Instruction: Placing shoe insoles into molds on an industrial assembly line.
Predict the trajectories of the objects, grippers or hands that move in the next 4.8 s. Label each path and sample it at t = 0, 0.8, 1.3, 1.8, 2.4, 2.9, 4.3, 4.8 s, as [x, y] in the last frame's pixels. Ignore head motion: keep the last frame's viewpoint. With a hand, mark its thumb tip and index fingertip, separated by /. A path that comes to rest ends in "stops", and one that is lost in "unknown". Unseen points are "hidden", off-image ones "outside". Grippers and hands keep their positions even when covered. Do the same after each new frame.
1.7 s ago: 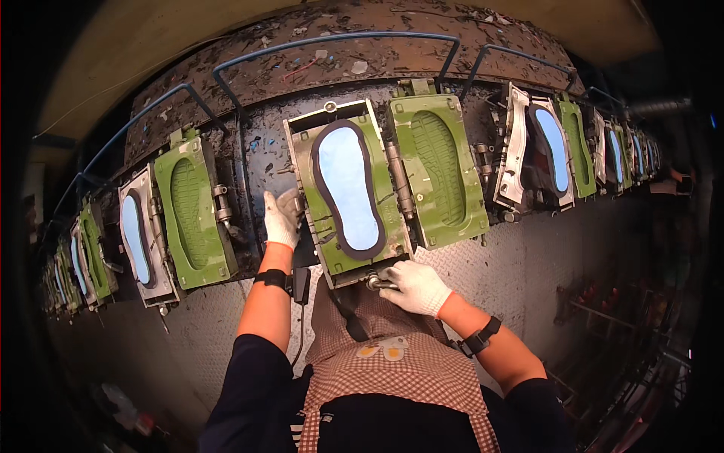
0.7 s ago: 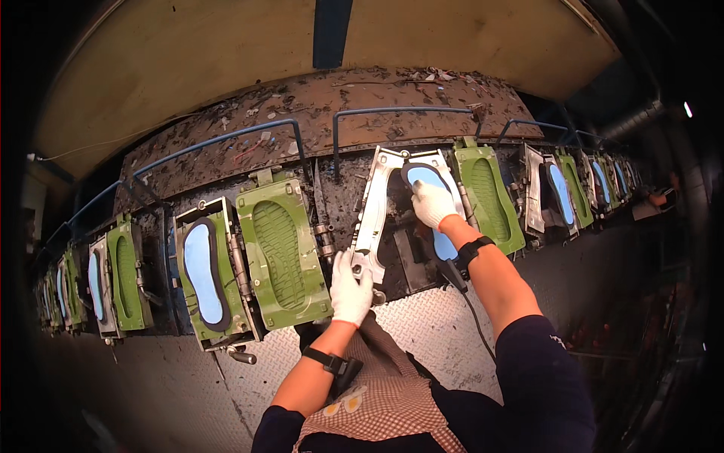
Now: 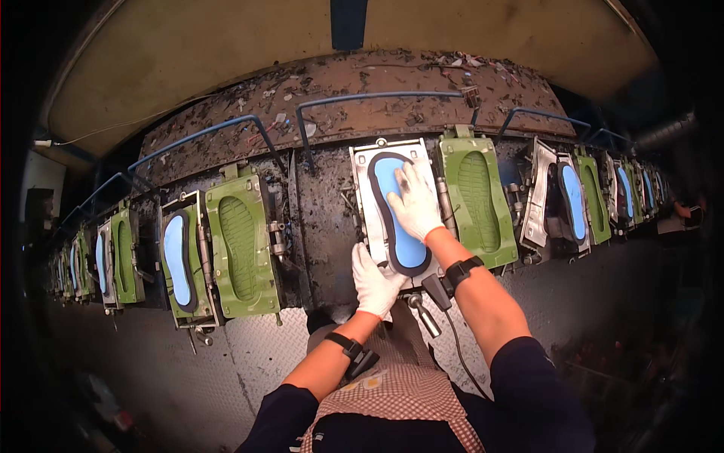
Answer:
metal clamp lever: [428, 320] [428, 320] [428, 320] [432, 307] [434, 301] [431, 302] hidden hidden
left hand: [406, 277]/[365, 249] [410, 285]/[410, 265] [410, 281]/[419, 265] [401, 250]/[406, 218] [377, 276]/[368, 263] [422, 283]/[410, 261] [563, 236]/[564, 226] [561, 252]/[565, 237]
right hand: [392, 201]/[401, 177] [390, 217]/[396, 210] [402, 211]/[406, 194] [431, 312]/[432, 311] [430, 311]/[429, 300] [544, 212]/[543, 206] [570, 232]/[567, 225] [554, 203]/[555, 190]

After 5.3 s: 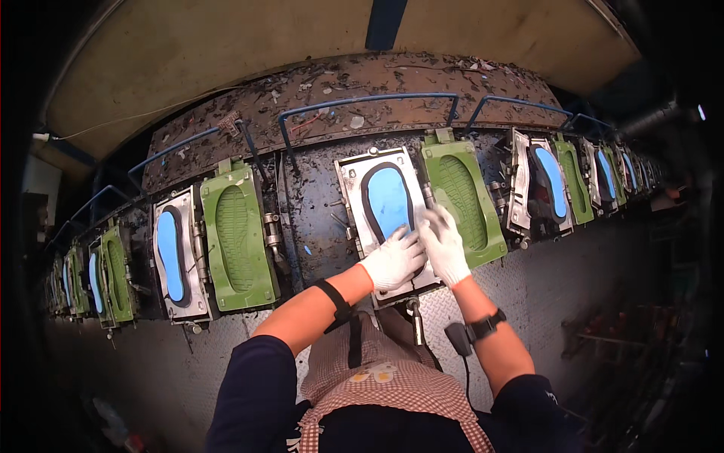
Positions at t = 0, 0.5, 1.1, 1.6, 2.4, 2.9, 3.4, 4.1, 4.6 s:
blue insole with black rim: [390, 215] [406, 213] stops
hinged silver mold frame half: [519, 181] [519, 181] [519, 181] [519, 181] [534, 189] [549, 186] stops
metal clamp lever: [417, 326] [436, 301] [429, 298] hidden hidden hidden hidden hidden hidden
metal clamp lever: hidden hidden hidden [580, 253] [580, 253] [580, 253] [580, 253] [571, 259] [568, 244]
left hand: [414, 272]/[424, 255] [395, 222]/[390, 193] [406, 273]/[403, 257] [469, 258]/[467, 237] [546, 234]/[517, 214] [554, 219]/[555, 210] [558, 231]/[560, 218] [563, 233]/[561, 213] [484, 178]/[481, 180]
right hand: [423, 230]/[426, 216] [441, 302]/[442, 299] [429, 304]/[432, 292] [544, 195]/[543, 188] [571, 154]/[573, 139] [563, 217]/[560, 209] [552, 181]/[550, 173] [564, 259]/[557, 263] [565, 251]/[563, 249]

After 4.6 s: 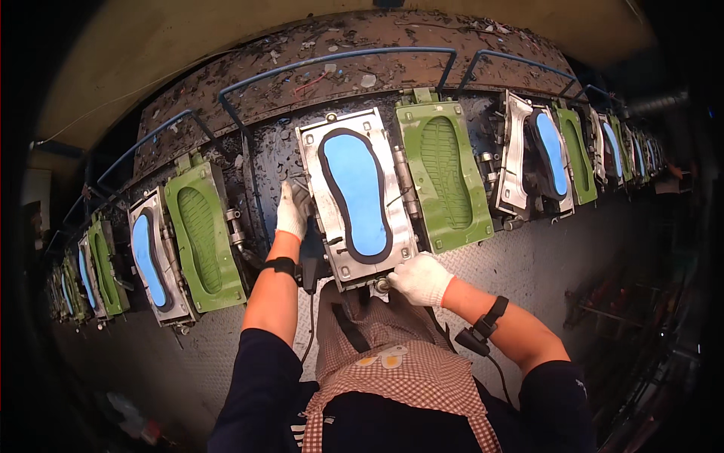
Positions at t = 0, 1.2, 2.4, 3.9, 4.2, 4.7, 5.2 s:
blue insole with black rim: [551, 153] [566, 162] [569, 162] [565, 155] [571, 160] stops
hinged silver mold frame half: [512, 154] [550, 164] [556, 162] stops
left hand: [286, 183]/[301, 182] [545, 215]/[520, 194] [558, 209]/[559, 193] [559, 210]/[568, 190] [541, 154]/[533, 134] [518, 203]/[512, 201] [562, 173]/[556, 150]
right hand: [410, 286]/[410, 282] [548, 149]/[545, 148] [569, 191]/[567, 180] [560, 246]/[558, 248] [575, 236]/[574, 233] [580, 215]/[572, 210] [584, 238]/[581, 239]

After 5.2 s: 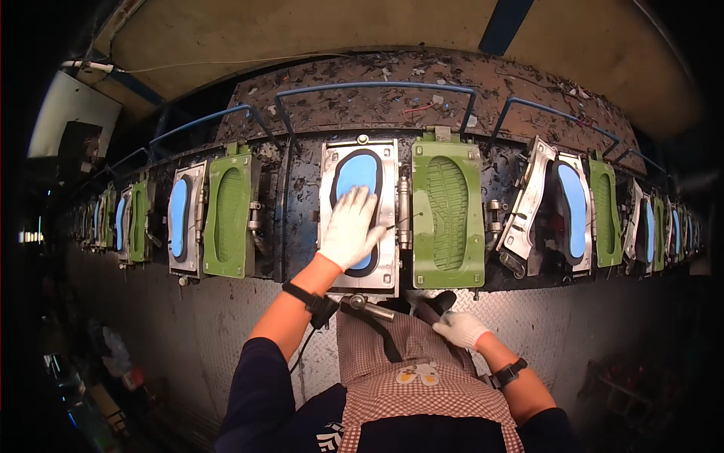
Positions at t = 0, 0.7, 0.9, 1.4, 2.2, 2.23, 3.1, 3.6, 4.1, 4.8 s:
hinged silver mold frame half: [526, 200] [526, 200] [527, 194] [537, 218] [554, 216] stops
metal clamp lever: [512, 264] [512, 264] [512, 264] [512, 264] [512, 264] [512, 264] [512, 264] [512, 264] [512, 264] [578, 287]
left hand: [379, 230]/[372, 199] [406, 177]/[396, 161] [501, 247]/[492, 227] [547, 273]/[518, 245] [558, 254]/[562, 244] [558, 255]/[561, 246] [558, 268]/[565, 252] [558, 268]/[564, 252] [561, 265]/[564, 250] [568, 269]/[577, 242]
right hand: [435, 324]/[446, 325] [548, 201]/[548, 186] [548, 193]/[544, 183] [577, 190]/[574, 171] [572, 250]/[573, 244] [572, 251]/[572, 245] [555, 208]/[558, 190] [549, 188]/[550, 178] [542, 180]/[543, 176] [568, 306]/[572, 303]

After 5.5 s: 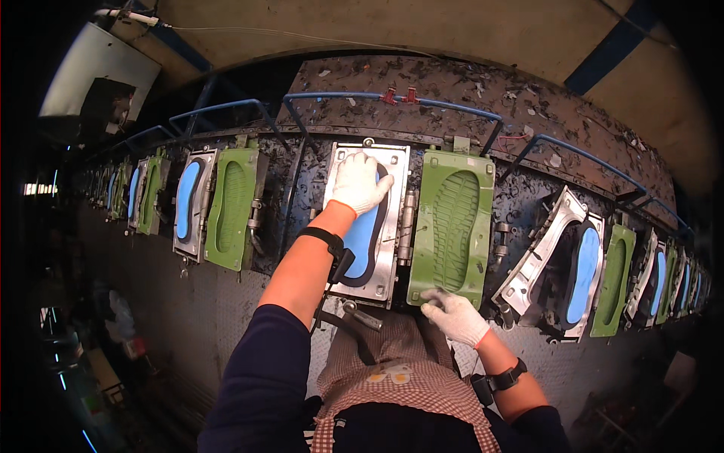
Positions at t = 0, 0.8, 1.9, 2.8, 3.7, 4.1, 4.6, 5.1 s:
blue insole with black rim: [583, 275] [583, 275] [570, 268] [565, 272] [563, 268] [560, 272] [558, 265] [552, 268]
metal clamp lever: hidden hidden [551, 367] [551, 367] [551, 367] [551, 367] [551, 367] [568, 351]
left hand: [390, 180]/[372, 165] [375, 182]/[372, 157] [490, 310]/[488, 279] [548, 321]/[563, 300] [556, 324]/[565, 309] [558, 325]/[566, 311] [563, 323]/[574, 311] [566, 328]/[585, 299]
right hand: [424, 308]/[426, 298] [401, 307]/[406, 298] [566, 253]/[566, 240] [562, 284]/[568, 266] [577, 277]/[583, 260] [567, 247]/[575, 230] [584, 250]/[586, 232] [554, 364]/[560, 362]

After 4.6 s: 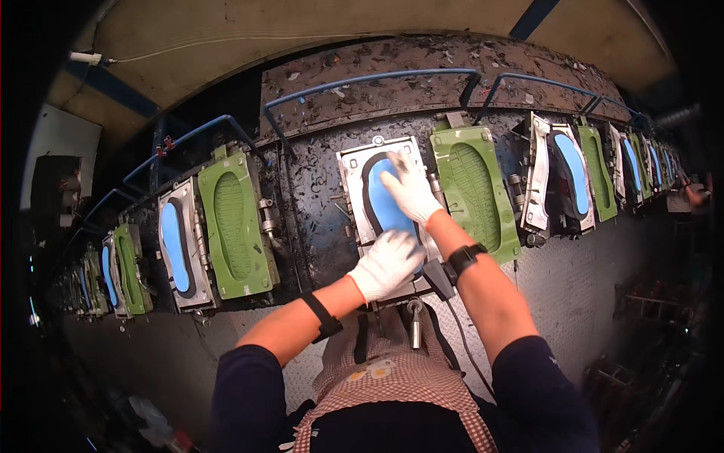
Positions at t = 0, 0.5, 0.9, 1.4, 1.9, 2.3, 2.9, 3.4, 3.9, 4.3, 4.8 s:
hinged silver mold frame half: [537, 172] [537, 172] [537, 172] [537, 172] [537, 172] [537, 172] [537, 172] [539, 168] [539, 178] [555, 177] [555, 177]
metal clamp lever: [415, 328] [433, 303] [427, 305] [430, 306] [430, 306] [430, 306] [430, 306] [430, 306] hidden hidden hidden
left hand: [408, 274]/[416, 256] [407, 280]/[425, 237] [312, 222]/[333, 222] [401, 271]/[401, 252] [396, 267]/[395, 249] [399, 212]/[388, 187] [386, 174]/[376, 161] [526, 231]/[517, 210] [555, 224]/[521, 204] [563, 212]/[563, 200] [568, 221]/[568, 205]
right hand: [382, 186]/[390, 163] [421, 323]/[436, 317] [421, 315]/[426, 309] [413, 251]/[416, 250] [407, 260]/[410, 254] [457, 296]/[459, 289] [556, 247]/[556, 244] [549, 155]/[542, 151] [569, 143]/[565, 131] [572, 188]/[563, 180] [567, 179]/[566, 176]

